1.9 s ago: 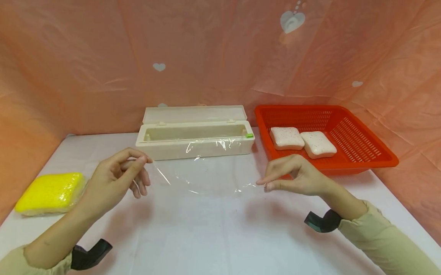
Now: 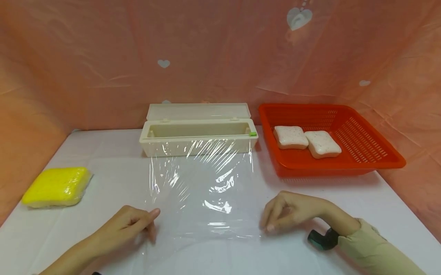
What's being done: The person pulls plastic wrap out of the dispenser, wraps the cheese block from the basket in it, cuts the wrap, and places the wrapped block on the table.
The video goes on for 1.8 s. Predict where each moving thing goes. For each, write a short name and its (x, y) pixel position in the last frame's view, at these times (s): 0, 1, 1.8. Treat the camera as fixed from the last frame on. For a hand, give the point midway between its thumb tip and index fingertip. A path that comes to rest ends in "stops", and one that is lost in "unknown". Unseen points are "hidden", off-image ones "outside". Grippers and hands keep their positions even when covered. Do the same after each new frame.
left hand: (152, 228) (154, 170) unknown
right hand: (267, 232) (281, 172) unknown

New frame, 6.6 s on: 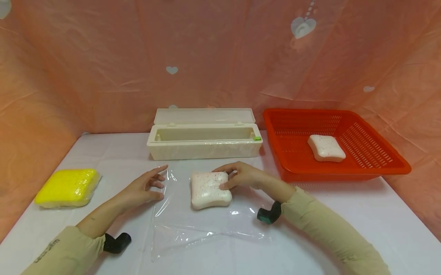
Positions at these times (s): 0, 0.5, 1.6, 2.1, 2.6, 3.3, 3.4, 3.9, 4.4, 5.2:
clear plastic wrap sheet: (209, 200) (209, 200) (209, 200) (210, 199) (210, 192) stops
left hand: (163, 181) (164, 184) (163, 256) (163, 245) (157, 224) (166, 187) (167, 186) (169, 190) (166, 193) (198, 202)
right hand: (214, 181) (217, 183) (263, 237) (262, 235) (267, 214) (256, 186) (254, 184) (251, 187) (250, 186) (224, 201)

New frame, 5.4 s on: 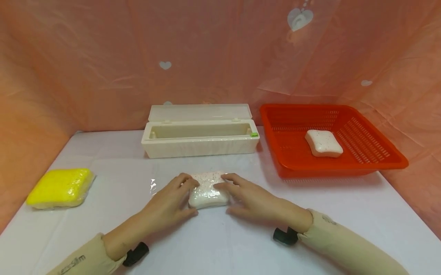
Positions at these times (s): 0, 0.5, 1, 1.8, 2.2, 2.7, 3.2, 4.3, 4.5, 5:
clear plastic wrap sheet: (207, 186) (206, 184) (205, 170) (204, 161) stops
white speckled cheese block: (209, 189) (208, 188) (206, 171) (205, 161) (204, 160) (202, 159) (204, 160) stops
left hand: (195, 200) (195, 196) (193, 176) (190, 158) (190, 157) (184, 162) (166, 164) (142, 158) (144, 154) (151, 147)
right hand: (218, 199) (216, 194) (219, 168) (218, 155) (217, 153) (228, 157) (234, 150) (240, 134) (242, 129) (244, 131)

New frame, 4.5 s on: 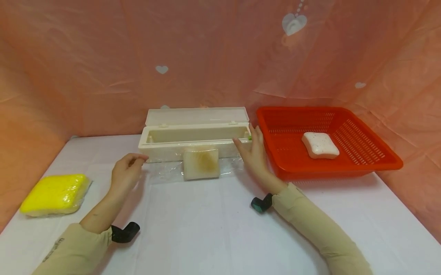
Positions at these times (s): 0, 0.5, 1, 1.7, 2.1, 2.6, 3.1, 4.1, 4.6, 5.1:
green slide cutter: (250, 137) (250, 137) (250, 137) (250, 137) (250, 137) (250, 137) (253, 137) (244, 138) (235, 138) (231, 139)
left hand: (141, 158) (148, 151) (186, 129) (220, 126) (234, 130) (245, 133) (250, 137) (240, 137) (232, 138) (228, 138)

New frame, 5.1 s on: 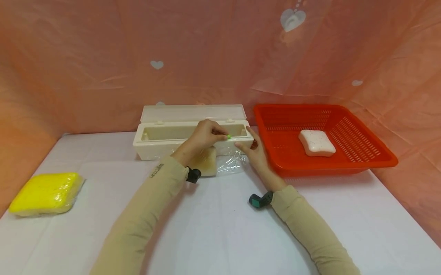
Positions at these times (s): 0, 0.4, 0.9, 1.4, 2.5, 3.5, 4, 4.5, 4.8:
green slide cutter: (228, 137) (220, 137) (206, 137) (200, 139) (173, 139) (150, 140) (140, 141) stops
left hand: (225, 136) (216, 136) (204, 137) (197, 137) (169, 139) (147, 141) (135, 142) (132, 144) (135, 159)
right hand: (240, 135) (240, 136) (241, 136) (240, 136) (239, 135) (240, 135) (240, 136) (234, 142) (226, 146)

